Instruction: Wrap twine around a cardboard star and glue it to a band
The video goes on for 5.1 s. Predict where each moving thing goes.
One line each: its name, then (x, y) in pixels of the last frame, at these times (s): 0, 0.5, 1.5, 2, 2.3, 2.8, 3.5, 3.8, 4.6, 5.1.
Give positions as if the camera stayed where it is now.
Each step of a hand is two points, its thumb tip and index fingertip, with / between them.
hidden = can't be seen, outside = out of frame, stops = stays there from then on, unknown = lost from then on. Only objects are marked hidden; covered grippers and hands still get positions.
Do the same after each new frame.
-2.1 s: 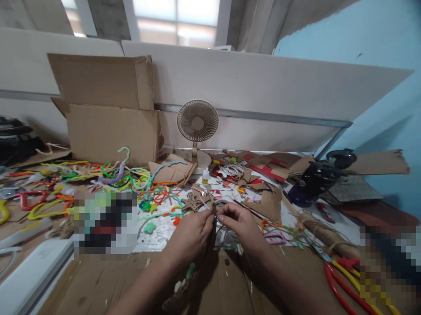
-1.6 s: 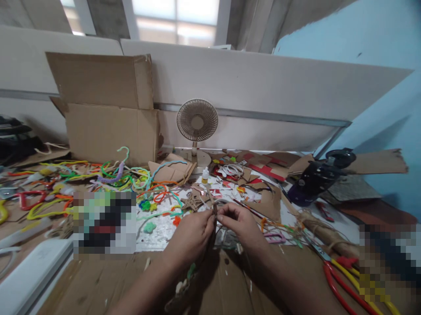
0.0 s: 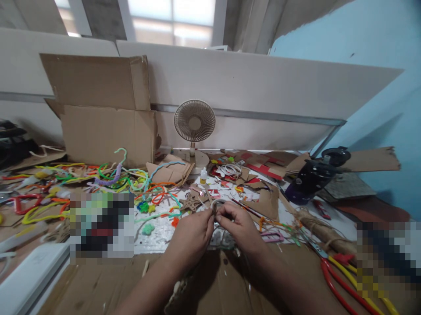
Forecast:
curved cardboard band with twine loop: (205, 255) (206, 256) (201, 255) (198, 251) (200, 253) (207, 251) (210, 248) (210, 247) (173, 220) (187, 236)
left hand: (211, 216)/(214, 225) (212, 216)/(216, 226) (203, 207)/(211, 212) (201, 203)/(209, 208) (205, 204)/(213, 208) (211, 208)/(217, 217) (220, 221)/(223, 213) (218, 219)/(222, 212) (176, 191)/(176, 186) (193, 205)/(196, 195)
right hand: (218, 216)/(220, 223) (220, 218)/(222, 223) (221, 213)/(222, 218) (220, 212)/(218, 206) (212, 215)/(212, 216) (214, 214)/(219, 217) (220, 206)/(214, 201) (220, 206)/(214, 197) (229, 195)/(229, 198) (235, 197)/(232, 188)

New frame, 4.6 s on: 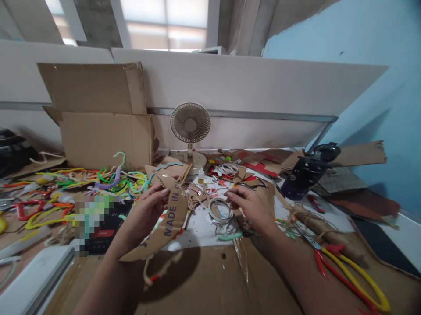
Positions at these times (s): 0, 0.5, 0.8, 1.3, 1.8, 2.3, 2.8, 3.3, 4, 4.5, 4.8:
curved cardboard band with twine loop: (171, 219) (185, 234) (188, 233) (194, 235) (212, 241) (219, 243) (218, 244) (219, 243) stops
left hand: (173, 191)/(173, 186) (190, 204)/(193, 195) (191, 206)/(195, 195) (193, 206)/(198, 199) (213, 219)/(216, 203) (215, 221)/(219, 207) (213, 212)/(217, 218) (214, 210)/(213, 221) stops
right hand: (225, 193)/(225, 196) (231, 195)/(229, 186) (230, 217)/(223, 216) (229, 218)/(225, 220) (221, 206)/(220, 205) (219, 208)/(218, 212) (219, 208)/(219, 213) (219, 209)/(218, 214) (216, 209)/(218, 209) stops

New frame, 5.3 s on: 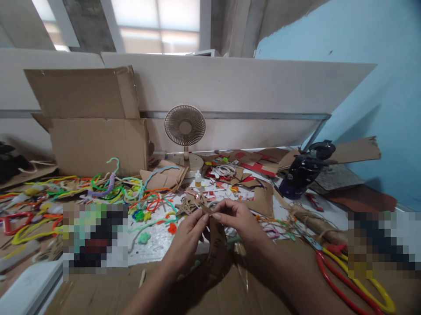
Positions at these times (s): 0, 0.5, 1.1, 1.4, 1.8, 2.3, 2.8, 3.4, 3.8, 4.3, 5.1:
curved cardboard band with twine loop: (218, 248) (218, 249) (214, 250) (213, 250) (216, 251) (217, 253) (217, 252) (202, 243) (188, 235) (202, 249) (189, 239)
left hand: (212, 215)/(211, 228) (212, 215)/(210, 227) (210, 215)/(211, 226) (211, 214)/(209, 227) (210, 216)/(211, 228) (212, 219)/(212, 231) (211, 218)/(210, 232) (199, 210)/(198, 219) (184, 203)/(184, 208) (183, 203)/(186, 206) (187, 208)/(195, 201)
right hand: (211, 218)/(215, 215) (210, 217)/(215, 216) (212, 217)/(215, 216) (211, 216)/(214, 216) (211, 217)/(216, 215) (210, 217)/(216, 215) (211, 218)/(217, 217) (223, 206)/(223, 207) (241, 191)/(243, 193) (216, 159)/(221, 160) (203, 110)/(213, 110)

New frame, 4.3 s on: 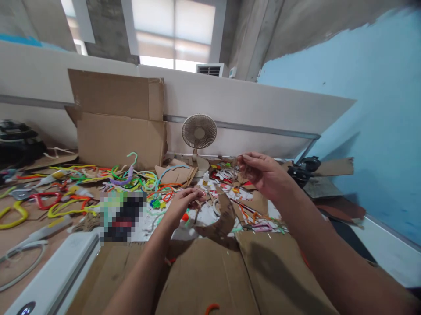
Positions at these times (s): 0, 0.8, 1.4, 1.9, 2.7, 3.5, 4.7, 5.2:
curved cardboard band with twine loop: (225, 219) (222, 206) (219, 202) (207, 215) (223, 196) (227, 196) (213, 209) (209, 208)
left hand: (203, 192)/(203, 196) (207, 195)/(211, 191) (208, 191)/(216, 190) (213, 198)/(222, 201) (211, 200)/(207, 201) (210, 197)/(213, 188) (215, 197)/(219, 193) (206, 189)/(211, 192)
right hand: (239, 158)/(240, 160) (243, 128)/(246, 127) (254, 128)/(250, 126) (262, 132)/(255, 131) (265, 145)/(263, 131) (245, 132)/(243, 128) (225, 145)/(226, 144) (220, 196)/(218, 191)

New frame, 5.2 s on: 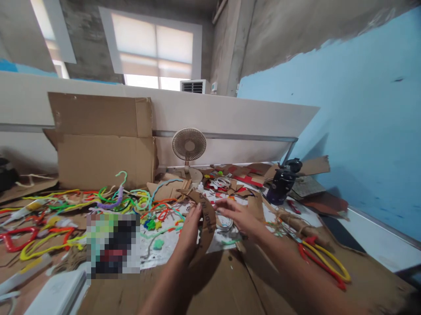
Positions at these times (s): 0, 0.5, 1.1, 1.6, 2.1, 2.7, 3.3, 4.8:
curved cardboard band with twine loop: (208, 222) (223, 210) (226, 203) (178, 174) (181, 181) (186, 186) (195, 210) (201, 207)
cardboard star with twine: hidden hidden hidden (196, 211) (200, 206) (210, 197) (203, 201) (208, 221)
left hand: (203, 203)/(208, 204) (212, 207)/(214, 209) (210, 213)/(207, 215) (169, 196)/(161, 200) (173, 197)/(164, 202) (177, 201)/(170, 202) (180, 208)/(175, 219) (207, 219)/(210, 219)
right hand: (217, 208)/(215, 204) (227, 209)/(227, 208) (223, 199)/(223, 199) (206, 215)/(200, 211) (207, 202)/(204, 206) (219, 192)/(216, 195) (217, 207)/(207, 202) (210, 213)/(209, 214)

